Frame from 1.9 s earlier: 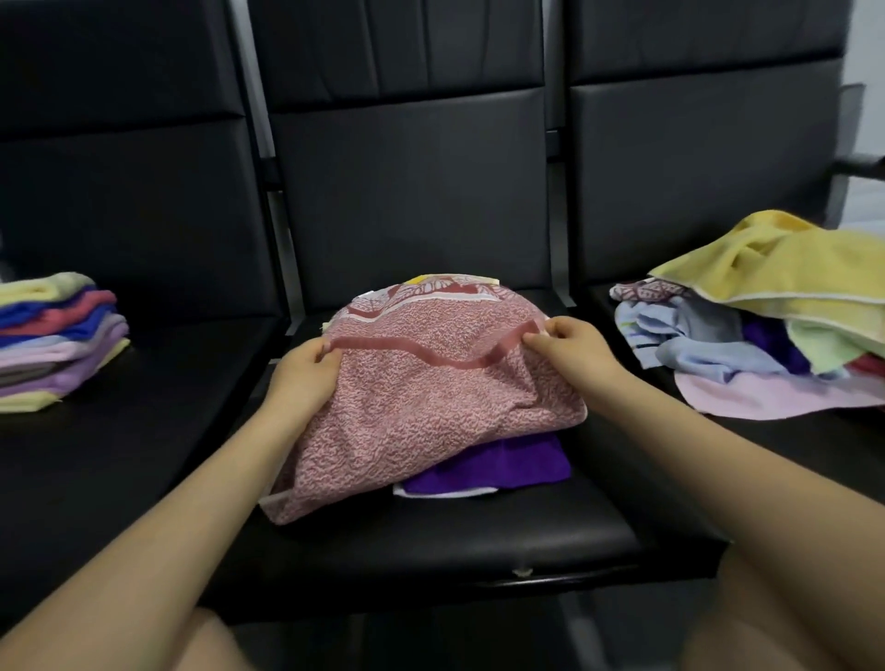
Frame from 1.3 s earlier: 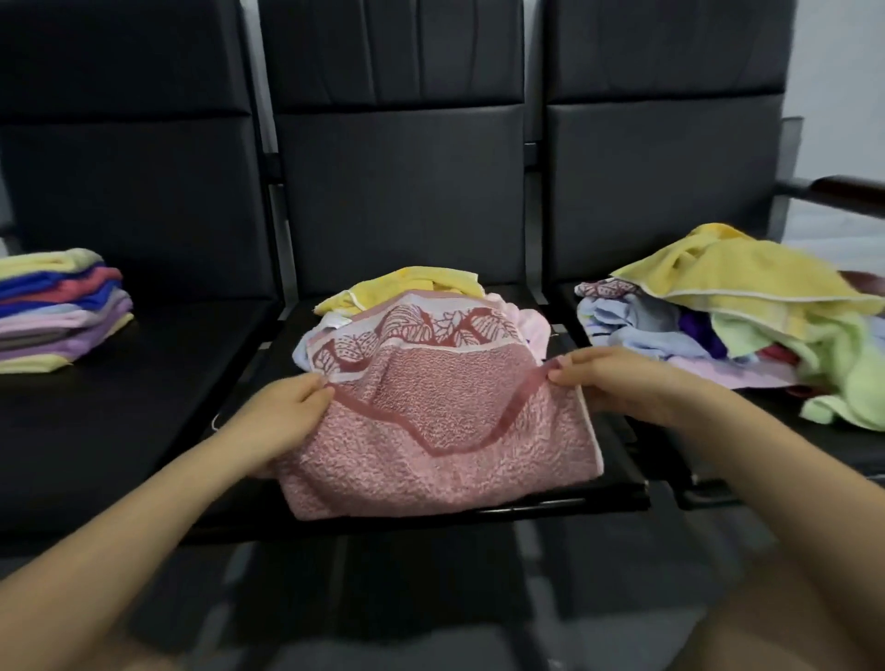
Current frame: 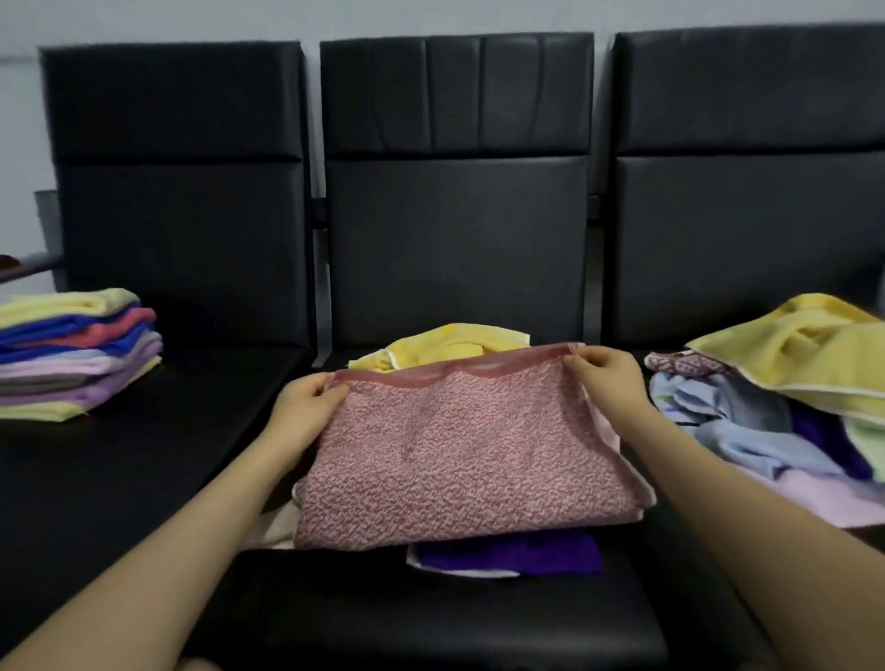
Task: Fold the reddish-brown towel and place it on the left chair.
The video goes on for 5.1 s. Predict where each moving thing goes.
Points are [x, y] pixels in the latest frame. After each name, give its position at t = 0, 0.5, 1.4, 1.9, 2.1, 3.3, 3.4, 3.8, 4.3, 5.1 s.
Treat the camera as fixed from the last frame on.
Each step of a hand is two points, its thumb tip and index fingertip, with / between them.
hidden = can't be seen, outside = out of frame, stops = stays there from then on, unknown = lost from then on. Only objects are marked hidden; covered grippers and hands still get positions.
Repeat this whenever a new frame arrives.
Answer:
reddish-brown patterned towel: [463, 450] [442, 235] [452, 436] [459, 493] [459, 493] [455, 460] [453, 460] [460, 466] [468, 505] [464, 468]
left hand: [345, 382]/[355, 375] [213, 93]/[226, 78] [328, 330]/[336, 330] [374, 397]/[380, 389] [404, 511]/[404, 520] [372, 545]/[354, 518] [343, 542]/[300, 524] [267, 466]/[295, 457] [286, 433]/[306, 441] [339, 420]/[325, 434]
right hand: [564, 355]/[567, 376] [656, 43]/[626, 92] [562, 338]/[557, 342] [523, 372]/[526, 367] [488, 455]/[494, 463] [578, 479]/[603, 499] [597, 468]/[620, 487] [624, 457]/[604, 468] [615, 434]/[604, 453] [575, 416]/[594, 421]

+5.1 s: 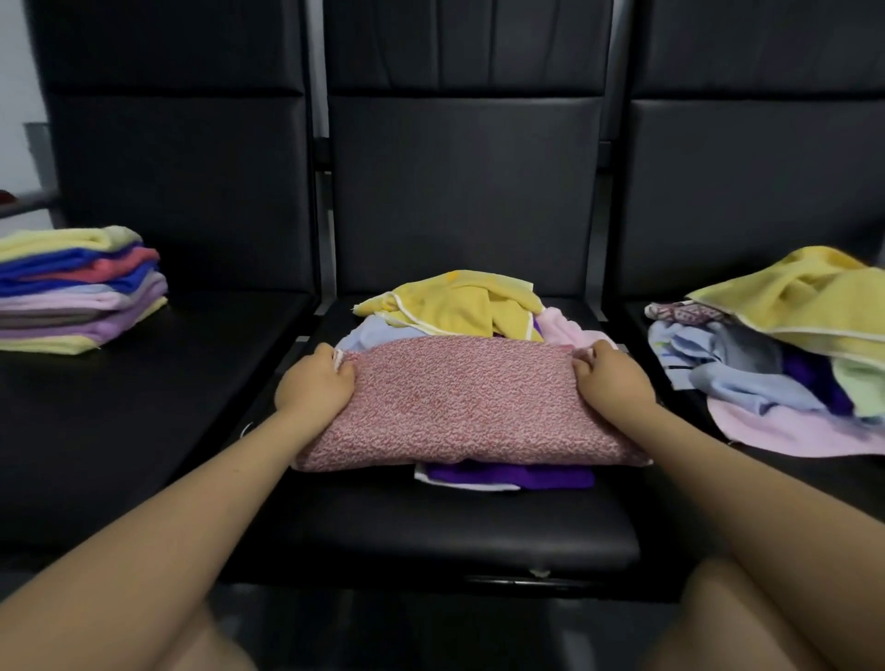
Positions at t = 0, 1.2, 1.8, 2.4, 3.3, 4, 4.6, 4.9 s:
reddish-brown patterned towel: [467, 403] [448, 389] [437, 403] [415, 393] [367, 337] [233, 300] [205, 302] [223, 312]
left hand: [348, 356]/[334, 369] [348, 344]/[343, 329] [413, 343]/[389, 351] [391, 351]/[382, 346] [313, 330]/[335, 361] [179, 304]/[176, 313] [244, 303]/[240, 318] [401, 341]/[400, 349]
right hand: [576, 356]/[594, 362] [532, 299]/[518, 317] [504, 376]/[506, 392] [458, 343]/[463, 350] [373, 317]/[366, 316] [219, 287]/[272, 287] [319, 296]/[313, 308] [486, 314]/[465, 321]

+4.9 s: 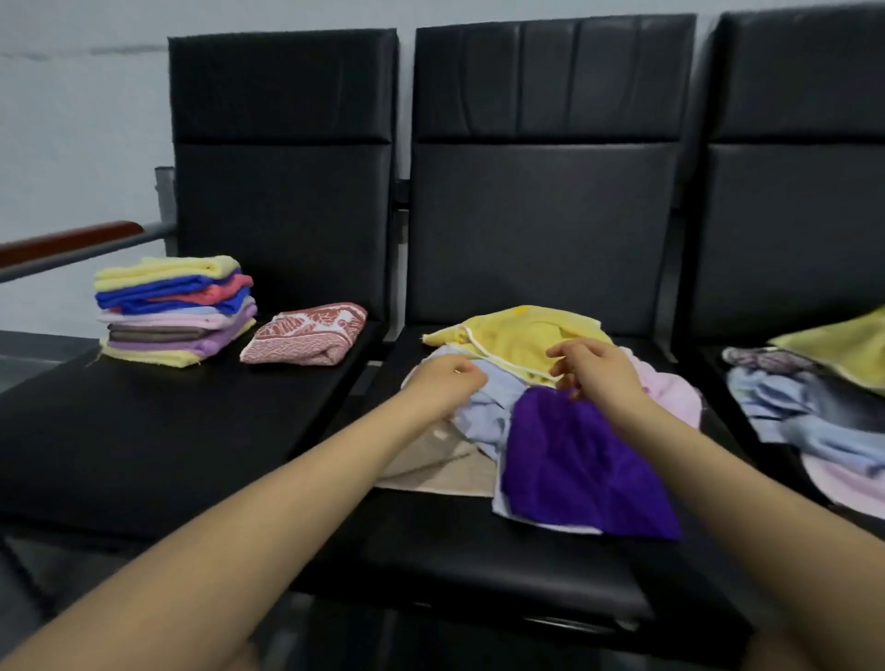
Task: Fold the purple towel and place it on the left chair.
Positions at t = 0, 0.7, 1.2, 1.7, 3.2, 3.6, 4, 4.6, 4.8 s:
purple towel: [581, 468] [588, 462] [593, 415] [554, 444] [566, 449] [564, 432] [570, 403] [596, 370] [743, 430]
left hand: [485, 375]/[483, 383] [548, 400]/[533, 409] [549, 324]/[561, 333] [512, 411]/[484, 433] [491, 354]/[499, 366] [498, 338]/[493, 361] [474, 365]/[469, 369] [347, 190]/[360, 195] [335, 103]/[370, 123]
right hand: [569, 353]/[548, 359] [598, 416]/[622, 410] [616, 359]/[633, 385] [609, 366]/[599, 368] [594, 324]/[598, 362] [608, 318]/[591, 336] [697, 278]/[686, 281] [755, 226]/[734, 241] [874, 156]/[854, 161]

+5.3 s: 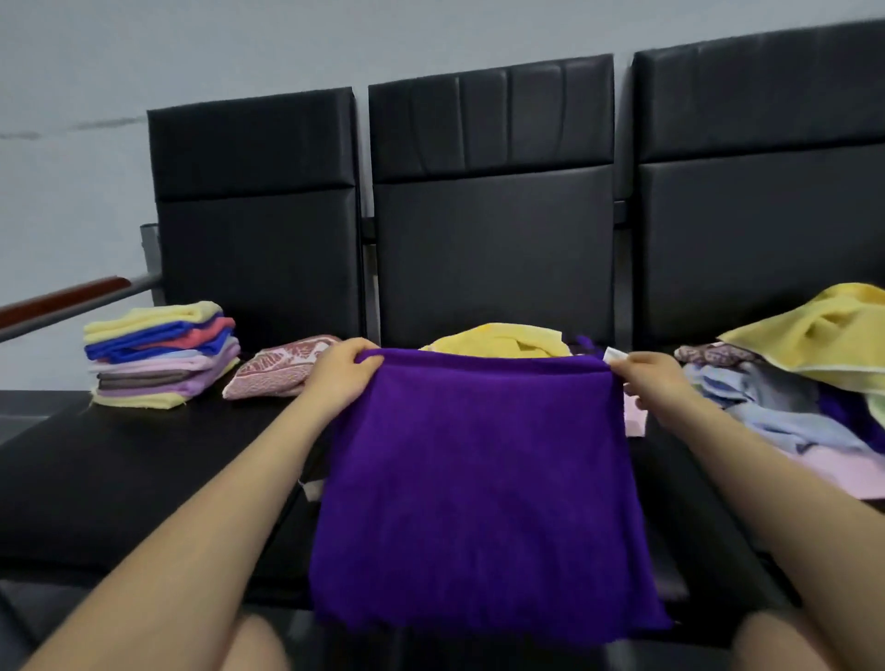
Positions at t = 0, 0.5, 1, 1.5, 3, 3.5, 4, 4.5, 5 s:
purple towel: [484, 491] [487, 478] [487, 478] [481, 461] [484, 437] [487, 422] [488, 411] stops
left hand: [377, 355]/[384, 358] [381, 369]/[371, 358] [441, 458]/[440, 460] [475, 552]/[458, 530] [375, 420]/[366, 448] [379, 394]/[378, 409] [381, 377]/[386, 394] [382, 368]/[383, 395] [381, 394]/[376, 410]
right hand: [608, 365]/[616, 373] [609, 383]/[632, 365] [494, 492]/[513, 491] [498, 521]/[502, 517] [587, 462]/[579, 459] [607, 395]/[598, 394] [584, 354]/[579, 356] [581, 369]/[582, 382] [596, 392]/[599, 398]

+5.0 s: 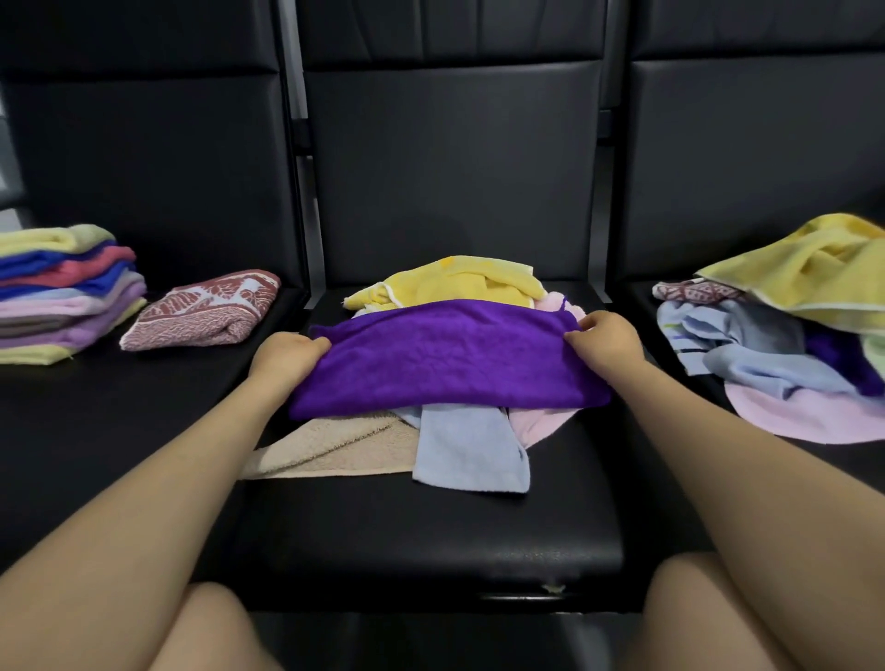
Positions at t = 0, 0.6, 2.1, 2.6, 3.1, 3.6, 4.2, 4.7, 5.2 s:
purple towel: [451, 357] [454, 358] [452, 357] [469, 386] [401, 397] [405, 397] [406, 394] [396, 372] [274, 279]
left hand: [324, 340]/[320, 360] [338, 325]/[342, 327] [341, 341]/[341, 355] [333, 380]/[342, 386] [296, 355]/[316, 368] [346, 364]/[337, 385] [342, 363]/[343, 373] [349, 355]/[351, 364] [240, 299]/[249, 298]
right hand: [574, 334]/[576, 341] [564, 306]/[572, 322] [546, 321]/[556, 328] [609, 325]/[598, 329] [388, 297]/[392, 311] [449, 334]/[440, 349] [435, 346]/[457, 354] [413, 318]/[410, 326] [300, 239]/[294, 243]

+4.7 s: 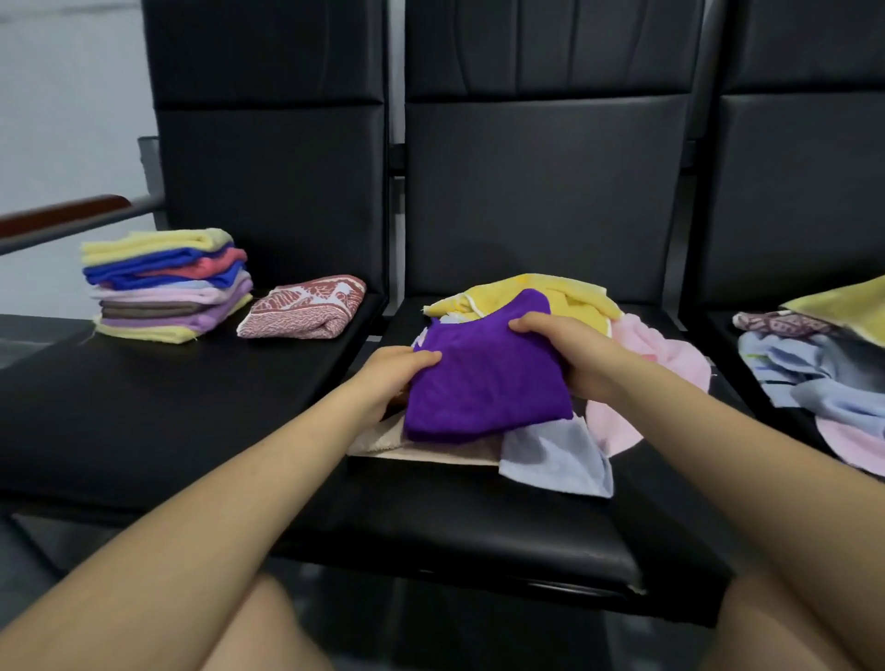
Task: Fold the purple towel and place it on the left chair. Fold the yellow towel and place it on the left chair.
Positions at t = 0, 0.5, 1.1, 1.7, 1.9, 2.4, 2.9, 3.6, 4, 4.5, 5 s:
purple towel: [487, 374] [382, 283] [313, 297] stops
yellow towel with white trim: [526, 293] [526, 293] [526, 293] [526, 293] [526, 293] [533, 310] [544, 310] [507, 335] [520, 333] [505, 431] [492, 438]
left hand: [441, 355]/[441, 364] [348, 299]/[357, 298] [267, 297]/[259, 295] [516, 309]/[516, 316] [514, 327]/[514, 337] [559, 352]/[531, 346] [546, 325]/[535, 333] [427, 277]/[411, 307] [398, 273]/[404, 281] [435, 367]/[417, 412] [429, 366]/[421, 383]
right hand: [507, 325]/[500, 333] [406, 250]/[399, 253] [355, 291]/[368, 297] [599, 309]/[585, 304] [624, 326]/[611, 333] [598, 341]/[605, 360] [611, 328]/[609, 353] [645, 301]/[627, 305] [692, 288]/[662, 290] [618, 363]/[627, 378] [523, 345]/[536, 369]

